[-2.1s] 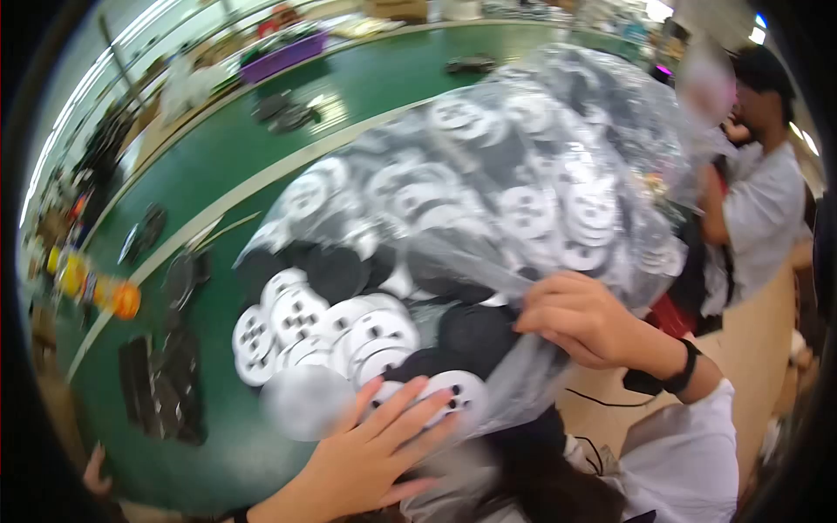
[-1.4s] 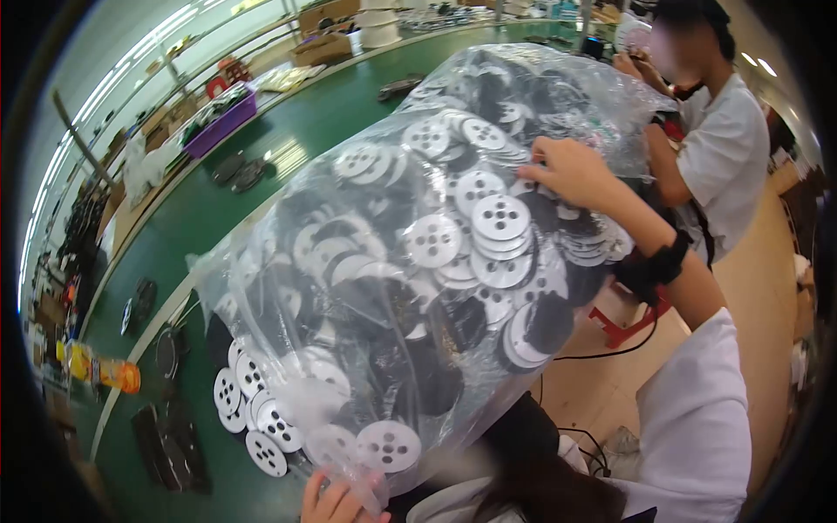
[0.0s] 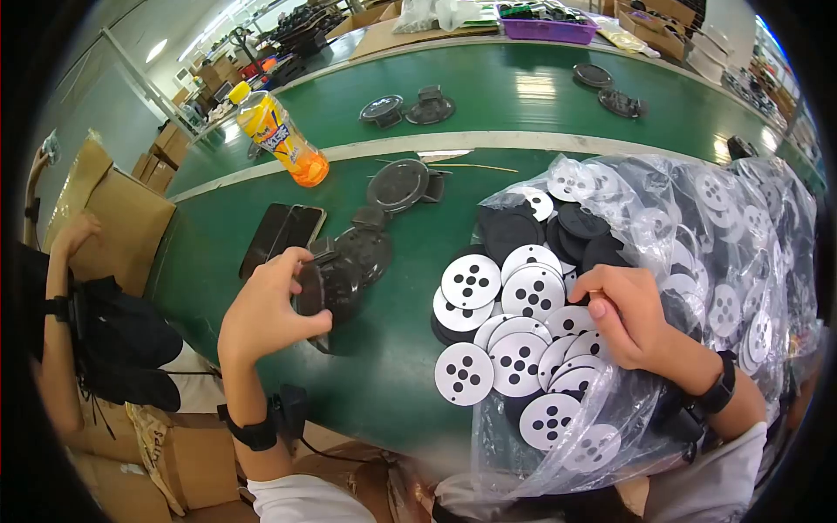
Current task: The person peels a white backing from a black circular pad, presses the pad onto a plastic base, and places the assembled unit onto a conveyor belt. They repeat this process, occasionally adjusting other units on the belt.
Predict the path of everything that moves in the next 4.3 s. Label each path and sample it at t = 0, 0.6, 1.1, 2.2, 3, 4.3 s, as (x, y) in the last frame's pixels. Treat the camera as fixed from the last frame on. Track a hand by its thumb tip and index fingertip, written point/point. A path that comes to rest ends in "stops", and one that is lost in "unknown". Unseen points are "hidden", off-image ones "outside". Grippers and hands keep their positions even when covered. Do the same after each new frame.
black circular pad: hidden hidden (520, 277) (540, 283) (537, 284) (552, 322)
smoky translucent plastic base: (330, 288) (410, 256) stops
white paper backing with holes: hidden hidden (522, 282) (540, 283) (537, 285) (554, 324)
wooden toothpick: hidden (602, 265) (588, 287) (586, 305) stops
left hand: (331, 318)/(311, 261) (543, 342)/(543, 305) (526, 277)/(523, 265) (554, 291)/(534, 249) (550, 292)/(522, 252) (560, 327)/(529, 319)
right hand: (594, 301)/(587, 306) (612, 269)/(606, 265) (597, 287)/(595, 281) (597, 305)/(595, 291) (598, 306)/(585, 295) (576, 314)/(598, 294)

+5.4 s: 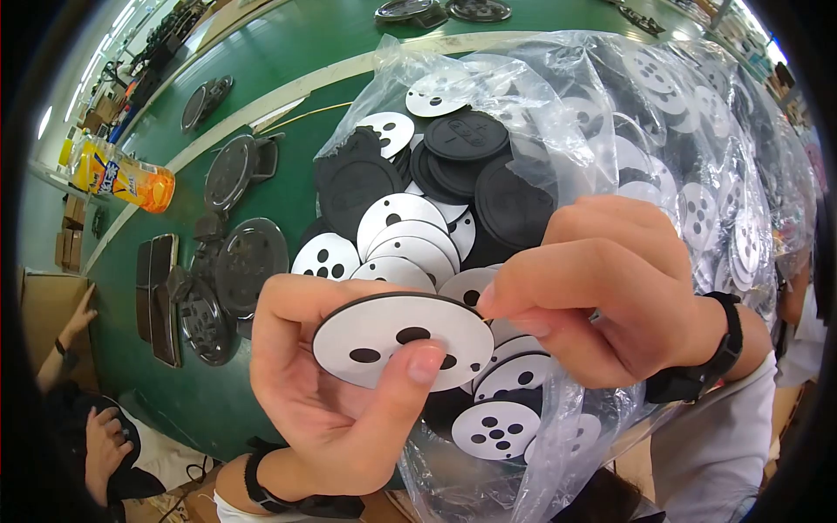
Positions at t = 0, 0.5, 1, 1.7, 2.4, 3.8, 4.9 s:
black circular pad: (403, 340) (405, 333) (424, 340) (475, 312) (178, 161) (173, 165) (235, 153)
smoky translucent plastic base: (251, 265) (251, 265) (251, 265) (251, 265) (251, 265) (251, 265) (232, 272)
white paper backing with holes: (403, 343) (405, 337) (428, 343) (481, 326) (455, 337) hidden (180, 197)
left hand: (431, 351)/(355, 298) (428, 347)/(355, 306) (445, 349)/(395, 328) (409, 354)/(440, 347) (123, 193)/(142, 167) (122, 186)/(162, 175) (250, 312)/(213, 226)
right hand: (513, 298)/(506, 288) (503, 317)/(509, 291) (489, 316)/(512, 289) (516, 256)/(545, 249) (527, 322)/(519, 328) (193, 180)/(201, 143) (240, 135)/(237, 130)

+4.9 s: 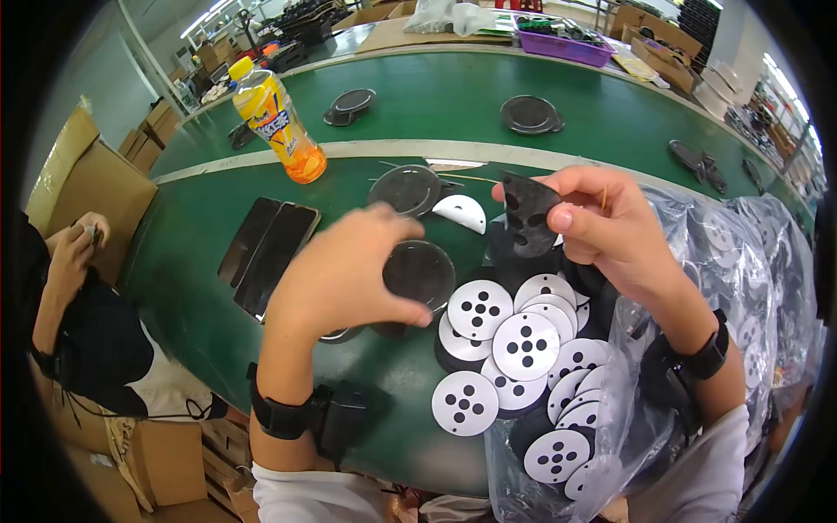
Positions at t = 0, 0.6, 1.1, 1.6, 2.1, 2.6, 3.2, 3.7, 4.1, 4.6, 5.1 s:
black circular pad: (530, 216) (555, 218) (529, 238) (521, 250) (514, 249) (522, 249) (532, 247) (539, 244) (520, 254) (511, 241) (598, 99)
smoky translucent plastic base: (418, 276) (433, 238) (474, 226) (472, 237) (473, 242) (483, 242) (498, 243) (511, 244) (511, 247) (511, 238) (593, 101)
wooden toothpick: hidden (612, 201) (599, 220) (593, 229) (591, 231) (594, 249) (596, 270) (586, 272) (587, 268) (595, 221) hidden
left hand: (423, 312)/(416, 234) (447, 252)/(444, 190) (457, 188)/(450, 172) (441, 191)/(460, 199) (451, 193)/(462, 202) (458, 200)/(470, 198) unknown
right hand: (552, 213)/(527, 199) (581, 212)/(543, 211) (546, 234)/(525, 227) (536, 248)/(527, 239) (532, 252)/(530, 243) (552, 262)/(530, 233) (565, 260)/(539, 240) (561, 273)/(542, 241) (546, 282)/(539, 238) (546, 242)/(533, 230) (638, 104)/(644, 134)

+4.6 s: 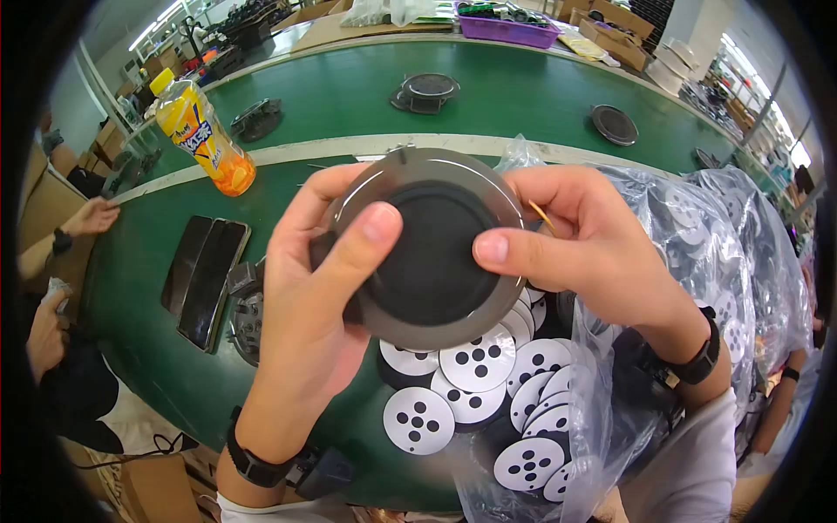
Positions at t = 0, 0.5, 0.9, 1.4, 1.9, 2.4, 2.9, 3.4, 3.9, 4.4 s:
black circular pad: (429, 252) (539, 70) (612, 63) stops
smoky translucent plastic base: (429, 248) (533, 72) (612, 65) stops
black circular pad: hidden (472, 261) (472, 261) (465, 249) (468, 247) (501, 188) (483, 286) (438, 214) (465, 236) (473, 244)
smoky translucent plastic base: (338, 179) (338, 179) (338, 179) (331, 197) (310, 184) (440, 249) (446, 274) (462, 309) (471, 311) (474, 304)
white paper backing with holes: hidden hidden hidden hidden hidden hidden (473, 286) (430, 220) (453, 244) (461, 252)
wooden toothpick: (541, 214) hidden hidden hidden hidden hidden hidden (572, 264) (562, 199) (558, 215)
left hand: (399, 213)/(390, 172) (316, 172)/(343, 157) (275, 181)/(270, 168) (326, 245)/(317, 185) (288, 193)/(294, 155) (374, 218)/(361, 188) (441, 256)/(448, 260) (407, 244)/(433, 230) (437, 270)/(444, 255) (451, 272)/(445, 248)
right hand: (478, 247)/(464, 231) (589, 73)/(597, 108) (548, 119)/(532, 141) (485, 266)/(488, 252) (479, 246)/(487, 227) (563, 144)/(533, 172) (536, 306)/(541, 301) (538, 297)/(538, 257) (590, 184)/(580, 183) (579, 206)/(581, 203)

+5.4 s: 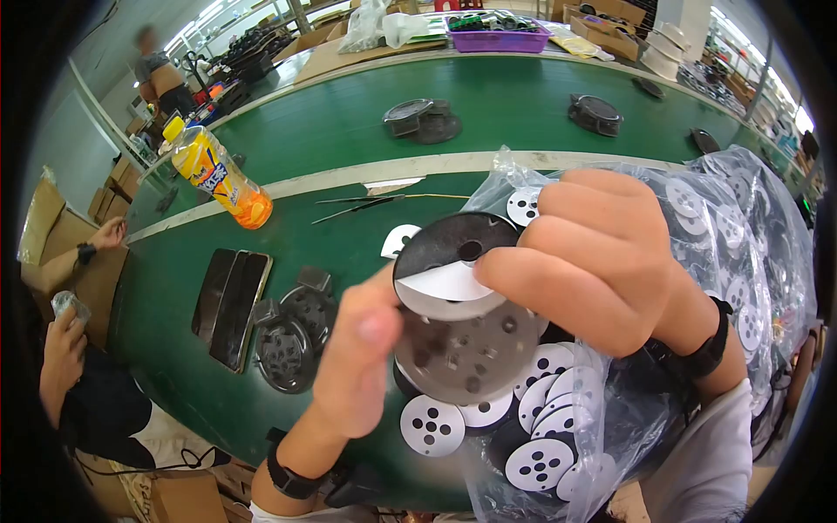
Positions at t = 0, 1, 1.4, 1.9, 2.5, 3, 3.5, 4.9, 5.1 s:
black circular pad: (456, 261) (302, 188) (420, 230) (443, 273) (527, 175) (480, 262) (447, 279) (418, 311) (422, 298)
smoky translucent plastic base: (464, 340) (322, 262) (421, 326) (458, 340) (411, 232) (392, 255) (297, 300) (309, 332) (335, 328)
white paper backing with holes: (447, 288) (397, 243) stops
left hand: (388, 275)/(455, 270) (261, 191)/(299, 194) (349, 219)/(419, 226) (395, 247)/(453, 279) (406, 271)/(377, 215) (434, 316)/(379, 179) (232, 312)/(333, 175) (294, 395)/(336, 198) (315, 388)/(338, 197)
right hand: (536, 303)/(503, 256) (455, 221)/(443, 199) (468, 290)/(453, 207) (459, 369)/(439, 255) (580, 101)/(450, 133) (519, 215)/(431, 226) (464, 258)/(417, 253) (439, 355)/(412, 267) (442, 352)/(411, 268)

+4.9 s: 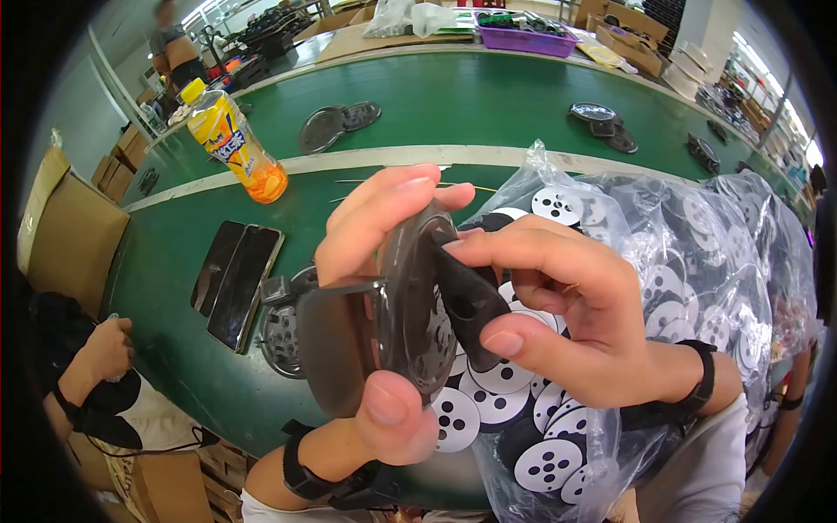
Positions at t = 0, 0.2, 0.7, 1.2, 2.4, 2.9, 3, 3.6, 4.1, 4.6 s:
black circular pad: (468, 298) (473, 284) (478, 283) (477, 296) (446, 284) (464, 231) (454, 235) (600, 160) (664, 127) (664, 127)
smoky translucent plastic base: (408, 311) (441, 307) (473, 291) (472, 296) (455, 277) (468, 232) (458, 229) (627, 120) (663, 130) (663, 130)
smoky translucent plastic base: (344, 295) (344, 295) (344, 295) (344, 295) (344, 295) (344, 295) (344, 295) (344, 295) (311, 297) (333, 307)
left hand: (375, 391)/(400, 167) (394, 381)/(402, 167) (415, 357)/(418, 178) (417, 358)/(422, 182) (400, 314)/(449, 153) (433, 242)/(440, 190) (429, 239)/(433, 192) (349, 198)/(349, 179) (311, 293)/(295, 255) (339, 291)/(337, 256)
right hand: (495, 345)/(469, 251) (491, 343)/(472, 251) (475, 358)/(480, 250) (469, 361)/(477, 257) (480, 298)/(491, 211) (507, 211)/(485, 194) (525, 204)/(505, 191) (635, 102)/(654, 95) (510, 262)/(503, 241) (507, 261)/(507, 244)

